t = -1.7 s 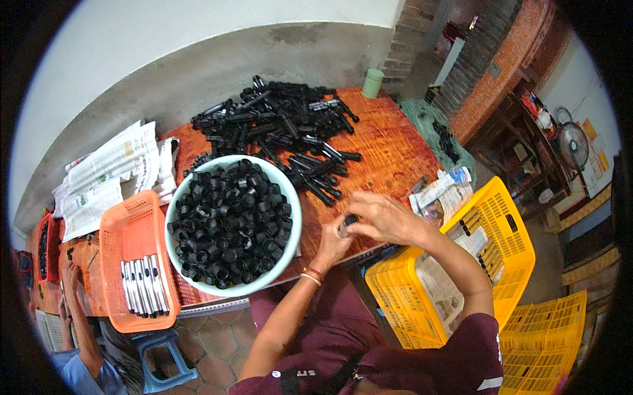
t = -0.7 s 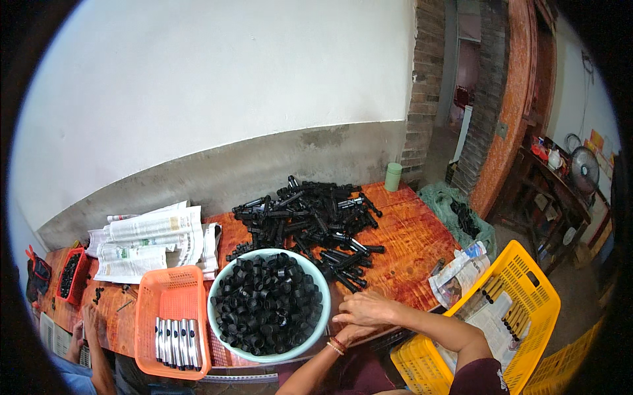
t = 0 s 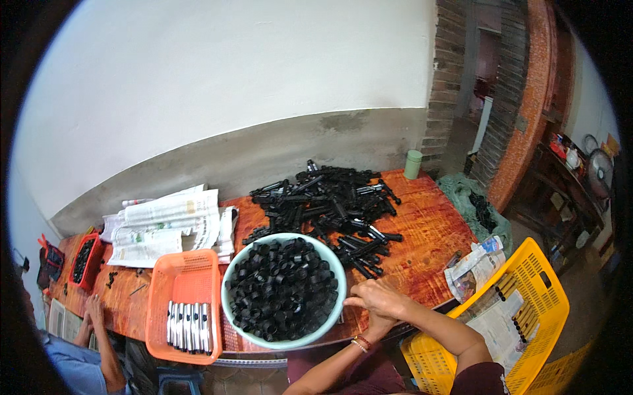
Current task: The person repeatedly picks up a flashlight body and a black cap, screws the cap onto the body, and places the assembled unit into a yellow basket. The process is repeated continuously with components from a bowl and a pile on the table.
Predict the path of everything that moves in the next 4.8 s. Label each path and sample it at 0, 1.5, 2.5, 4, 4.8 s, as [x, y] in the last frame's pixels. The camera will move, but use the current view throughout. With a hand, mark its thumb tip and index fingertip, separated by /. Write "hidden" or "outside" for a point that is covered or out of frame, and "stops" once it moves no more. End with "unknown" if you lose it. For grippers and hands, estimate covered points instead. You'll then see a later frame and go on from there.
left hand: [402, 308]/[397, 293] [414, 312]/[410, 299] [398, 303]/[389, 308] [394, 309]/[385, 308] [390, 313]/[385, 309]
right hand: [344, 302]/[359, 297] [360, 301]/[372, 299] [389, 263]/[376, 264] [408, 292]/[407, 292] [407, 292]/[409, 295]

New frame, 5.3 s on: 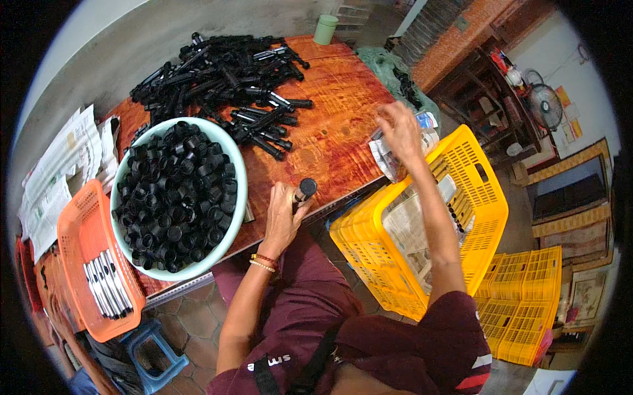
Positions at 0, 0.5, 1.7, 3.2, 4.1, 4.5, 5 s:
short metal tool with black tip: hidden hidden [327, 167] [332, 166] [338, 166] [334, 171] [323, 180]
right hand: [377, 122]/[379, 116] [378, 132]/[377, 129] [322, 175]/[318, 150] [322, 174]/[328, 146] [340, 159]/[339, 141] [328, 177]/[332, 154] [322, 188]/[321, 168]

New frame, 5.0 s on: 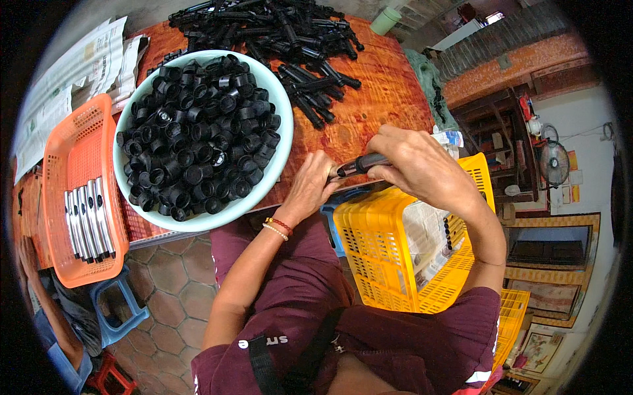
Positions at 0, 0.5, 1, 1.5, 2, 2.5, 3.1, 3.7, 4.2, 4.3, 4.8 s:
silver flashlight tube with black ends: [340, 172] [342, 173] [342, 172] [341, 170] [336, 167] [334, 158] [328, 161] [305, 172] [100, 194] [66, 203] [73, 213]
short metal tool with black tip: [372, 162] [371, 164] [372, 163] [373, 157] [452, 121] [406, 117] [405, 121] [408, 123] stops
left hand: [336, 182]/[331, 172] [337, 184]/[331, 173] [337, 184]/[331, 173] [337, 179]/[331, 170] [337, 178]/[326, 171] [346, 185]/[322, 183] [342, 189]/[321, 192] [304, 169]/[324, 177] [113, 202]/[112, 188] [80, 211]/[79, 204] [76, 228]/[70, 225]
right hand: [376, 169]/[381, 149] [386, 172]/[389, 157] [378, 172]/[385, 154] [379, 167]/[395, 154] [464, 119]/[446, 114] [406, 111]/[409, 111] [398, 120]/[408, 116] [411, 108]/[426, 100] [383, 146]/[385, 136] [382, 145]/[384, 136] [379, 148]/[378, 144]

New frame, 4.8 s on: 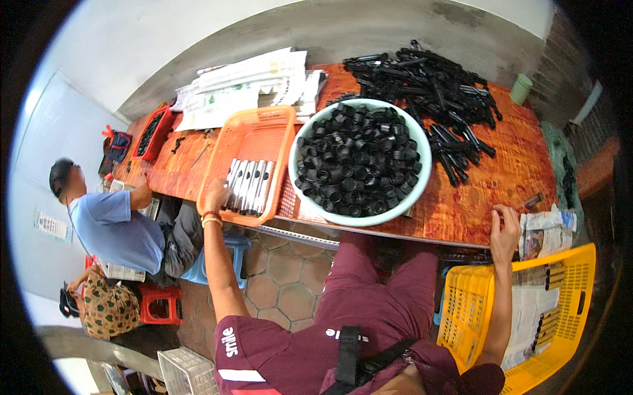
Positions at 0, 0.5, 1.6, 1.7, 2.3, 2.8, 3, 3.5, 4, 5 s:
silver flashlight tube: hidden hidden [442, 213] [450, 221] [432, 237] [427, 217] [427, 212] [425, 213] [438, 203] [433, 199]
black plastic flashlight inner body: hidden hidden hidden hidden hidden hidden hidden hidden [473, 247] [437, 262]
left hand: [229, 189]/[223, 185] [285, 194]/[290, 179] [398, 251]/[404, 243] [407, 248]/[413, 243] [426, 236]/[434, 222] [430, 206]/[430, 212] [430, 203]/[429, 207] [428, 205]/[427, 207] [438, 191]/[451, 193] [435, 188]/[442, 187]
right hand: [497, 212]/[497, 208] [488, 212]/[489, 209] [446, 226]/[440, 227] [457, 236]/[447, 234] [453, 248]/[433, 241] [458, 196]/[458, 191] [458, 157]/[457, 147] [454, 154]/[458, 144] [478, 241]/[464, 240] [439, 244]/[429, 252]

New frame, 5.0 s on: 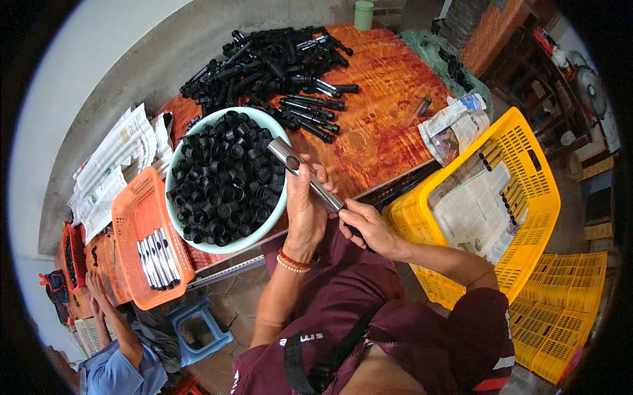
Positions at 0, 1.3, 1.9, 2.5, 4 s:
silver flashlight tube: [306, 176] [307, 188] [276, 195] [282, 202] [290, 183]
black plastic flashlight inner body: [352, 227] [345, 220] [337, 223] [336, 224] [338, 203]
left hand: [300, 166]/[309, 158] [297, 181]/[312, 178] [264, 169]/[275, 192] [276, 176]/[279, 199] [285, 155]/[286, 181]
right hand: [341, 211]/[338, 222] [340, 221]/[348, 223] [333, 232]/[345, 222] [341, 232]/[353, 219] [351, 190]/[351, 176]

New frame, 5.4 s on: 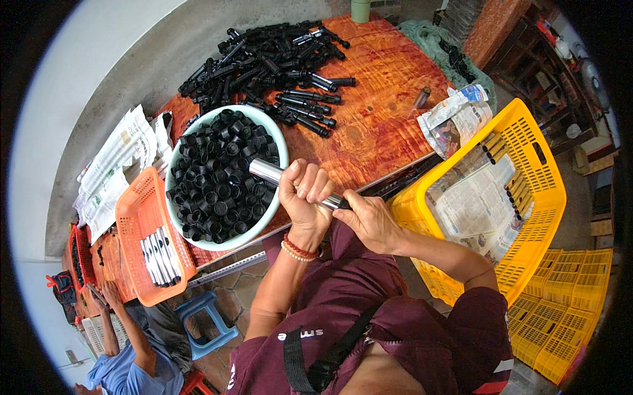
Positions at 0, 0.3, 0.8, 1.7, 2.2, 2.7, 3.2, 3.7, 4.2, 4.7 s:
silver flashlight tube: [296, 185] [293, 183] [287, 179] [333, 161] [350, 154] [343, 160] [341, 165] stops
black plastic cap: hidden hidden hidden hidden hidden [346, 135] [335, 157] stops
left hand: [292, 160]/[294, 182] [285, 157]/[287, 182] [284, 154]/[286, 177] [353, 158]/[347, 159] [353, 159]/[347, 159] [355, 158]/[349, 157] [357, 157]/[349, 158] [362, 159]/[352, 151] [359, 160]/[351, 154] [358, 159]/[350, 158]
right hand: [333, 213]/[347, 206] [330, 212]/[347, 205] [335, 195]/[343, 192] [313, 170]/[309, 161] [265, 174]/[255, 164] [343, 148]/[343, 128] [340, 171]/[331, 155] [343, 168]/[334, 149] [337, 169]/[343, 150] [335, 169]/[335, 147]

